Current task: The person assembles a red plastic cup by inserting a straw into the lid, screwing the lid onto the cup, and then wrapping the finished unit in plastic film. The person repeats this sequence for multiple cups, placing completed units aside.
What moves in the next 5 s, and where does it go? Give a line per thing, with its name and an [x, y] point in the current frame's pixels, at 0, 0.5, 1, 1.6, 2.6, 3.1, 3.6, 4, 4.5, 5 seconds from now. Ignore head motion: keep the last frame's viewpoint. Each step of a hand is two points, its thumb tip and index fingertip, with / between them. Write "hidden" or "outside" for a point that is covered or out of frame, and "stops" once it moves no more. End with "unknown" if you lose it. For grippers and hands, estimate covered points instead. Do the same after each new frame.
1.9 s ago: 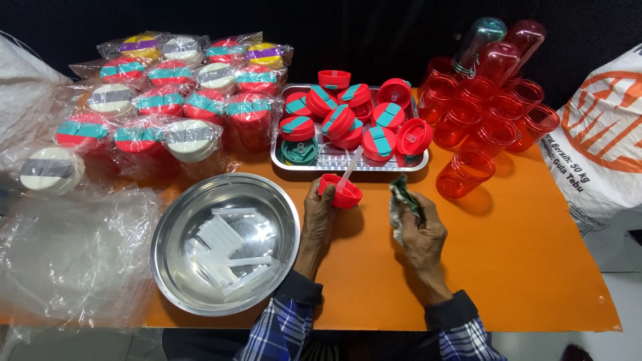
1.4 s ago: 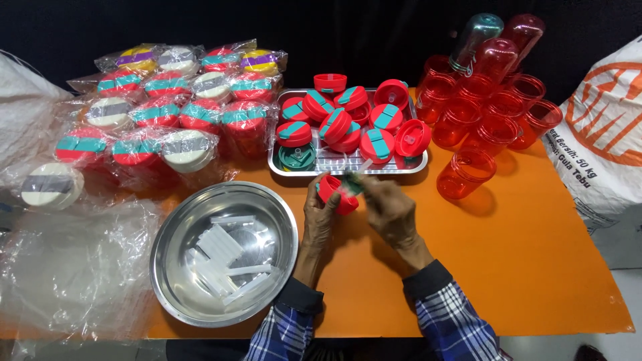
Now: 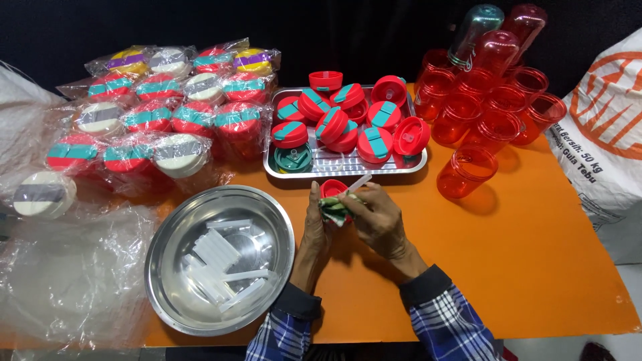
red lid with teal flap and straw: [333, 192] [336, 207] [331, 211] [330, 209] [341, 196] [345, 198] [345, 205] [336, 207] [330, 202] [329, 200]
green and white striped cloth: [335, 210] [360, 198] [356, 207] [353, 208] [363, 185] [385, 176] [374, 189] [365, 201] [415, 244] [401, 240]
left hand: [311, 183]/[336, 189] [313, 181]/[334, 192] [314, 185]/[340, 197] [312, 180]/[334, 191] [342, 198]/[328, 181] [345, 197]/[331, 184] [319, 185]/[340, 191] [315, 185]/[339, 192] [300, 185]/[330, 190] [304, 188]/[323, 184]
right hand: [350, 205]/[339, 198] [368, 194]/[366, 182] [357, 202]/[354, 190] [351, 206]/[352, 199] [382, 192]/[371, 177] [389, 181]/[388, 170] [378, 187]/[375, 182] [362, 198]/[359, 198] [413, 238]/[415, 236] [454, 195]/[524, 165]

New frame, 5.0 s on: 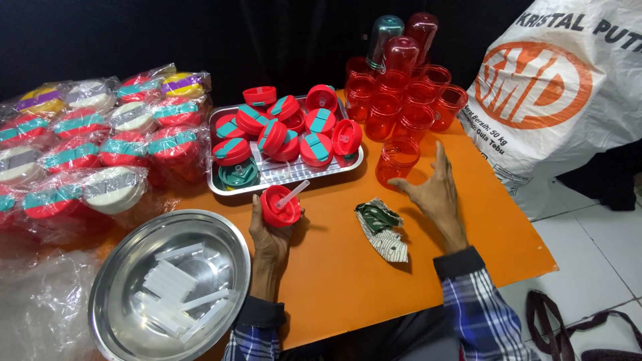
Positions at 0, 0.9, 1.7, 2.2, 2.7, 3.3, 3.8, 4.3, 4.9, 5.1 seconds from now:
red lid with teal flap and straw: [280, 206] [279, 204] [312, 190] [305, 194] [304, 190] [301, 193] [304, 189] [308, 181] [305, 187] [305, 188]
translucent red cup: [397, 162] [342, 195] [321, 213] [307, 216] [304, 213] stops
left hand: [253, 198]/[272, 192] [260, 202]/[267, 183] [330, 206]/[305, 166] [329, 214]/[280, 166] [327, 211]/[289, 183] [323, 211]/[292, 186] [325, 205]/[289, 177] [329, 208]/[289, 177] stops
right hand: [387, 179]/[439, 145] [331, 209]/[349, 168] [310, 218]/[317, 185] [333, 265]/[336, 202] [350, 240]/[356, 212] [308, 223]/[285, 175] [311, 216]/[288, 171] [311, 206]/[291, 164] [308, 210]/[291, 170] [308, 211]/[291, 170]

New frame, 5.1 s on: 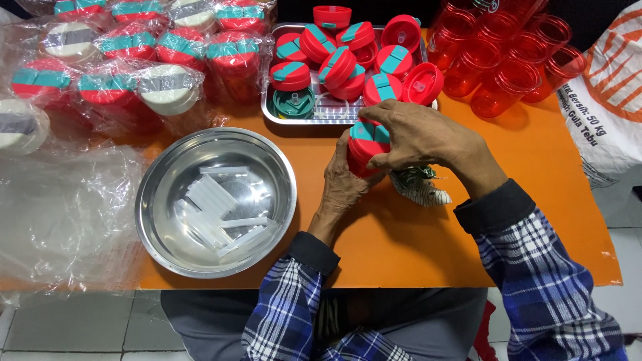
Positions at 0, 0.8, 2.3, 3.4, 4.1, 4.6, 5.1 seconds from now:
right hand: [370, 166]/[359, 115] [352, 157]/[378, 118] [356, 171]/[384, 122] [361, 130]/[394, 124] [356, 165]/[389, 121] [380, 174]/[358, 112] [364, 175]/[367, 104]

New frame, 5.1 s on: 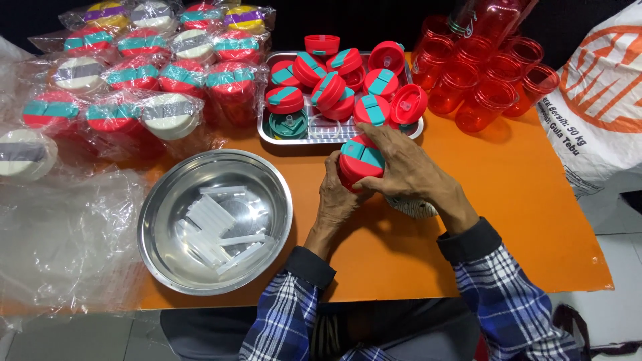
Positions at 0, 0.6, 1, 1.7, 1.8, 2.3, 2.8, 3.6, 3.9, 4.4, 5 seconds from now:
left hand: [376, 186]/[343, 153] [374, 184]/[345, 150] [372, 184]/[349, 151] [368, 184]/[348, 152] [371, 184]/[348, 153] [371, 187]/[344, 155] [372, 192]/[347, 158] [362, 194]/[349, 159] [365, 190]/[350, 159] [374, 190]/[350, 159] [380, 189]/[353, 158]
right hand: [354, 189]/[353, 123] [348, 194]/[384, 121] [351, 192]/[388, 122] [348, 196]/[380, 126] [349, 196]/[380, 124] [352, 197]/[380, 130] [352, 200]/[381, 131] [350, 201]/[376, 139] [349, 198]/[375, 139] [351, 204]/[388, 130] [433, 159]/[426, 140]

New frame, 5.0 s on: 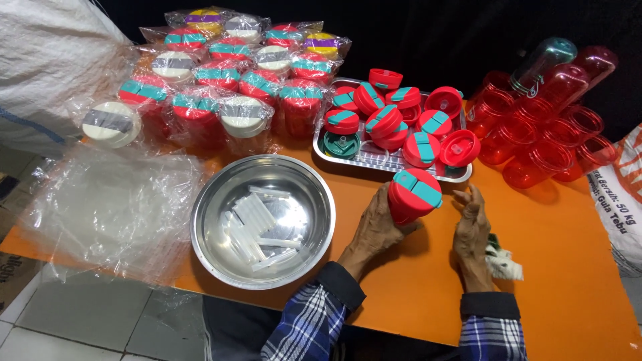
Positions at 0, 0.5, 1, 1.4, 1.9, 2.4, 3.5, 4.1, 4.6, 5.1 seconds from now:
red lid with teal flap and straw: [415, 191] [431, 191] [436, 187] [441, 185] [432, 190] stops
translucent red cup: [404, 212] [422, 216] [413, 205] stops
clear plastic bag: hidden hidden hidden hidden [79, 213] [100, 209] [252, 186] [286, 193] [283, 206] [323, 257]
left hand: [422, 219]/[400, 185] [409, 229]/[402, 179] [403, 238]/[392, 210] [343, 305]/[345, 279] [149, 252]/[84, 225] [136, 250]/[131, 233] [226, 191]/[222, 179] [256, 180]/[264, 177] [244, 182]/[250, 180] [302, 224]/[299, 206]
right hand: [478, 202]/[472, 182] [404, 220]/[456, 185] [412, 211]/[429, 183] [420, 219]/[445, 190] [329, 223]/[325, 207] [177, 229]/[162, 204] [328, 200]/[321, 193] [360, 218]/[354, 217] [377, 233]/[354, 237] [364, 235]/[357, 234]

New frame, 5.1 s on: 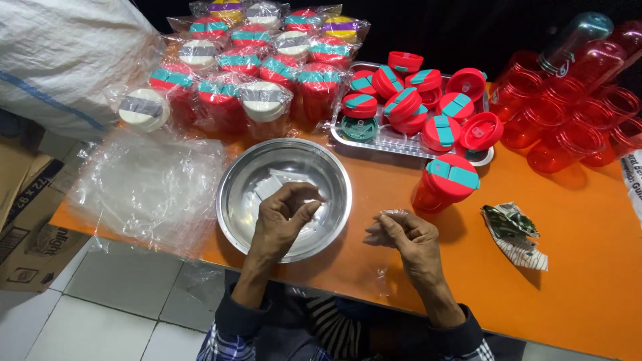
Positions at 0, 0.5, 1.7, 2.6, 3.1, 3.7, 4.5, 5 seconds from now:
clear plastic bag: [341, 236] [349, 262] [356, 281] [386, 227] [354, 226] [365, 260] [393, 281] [393, 280]
left hand: [322, 205]/[318, 187] [338, 208]/[345, 202] [336, 201]/[344, 203] [352, 267]/[353, 219] [318, 231]/[324, 204] [344, 244]/[350, 227] [372, 261]/[392, 228] [383, 252]/[384, 247]
right hand: [382, 218]/[375, 216] [413, 223]/[388, 214] [400, 230]/[393, 239] [469, 237]/[448, 210] [436, 268]/[390, 227] [404, 239]/[396, 228] [413, 244]/[433, 223] [425, 233]/[441, 220]

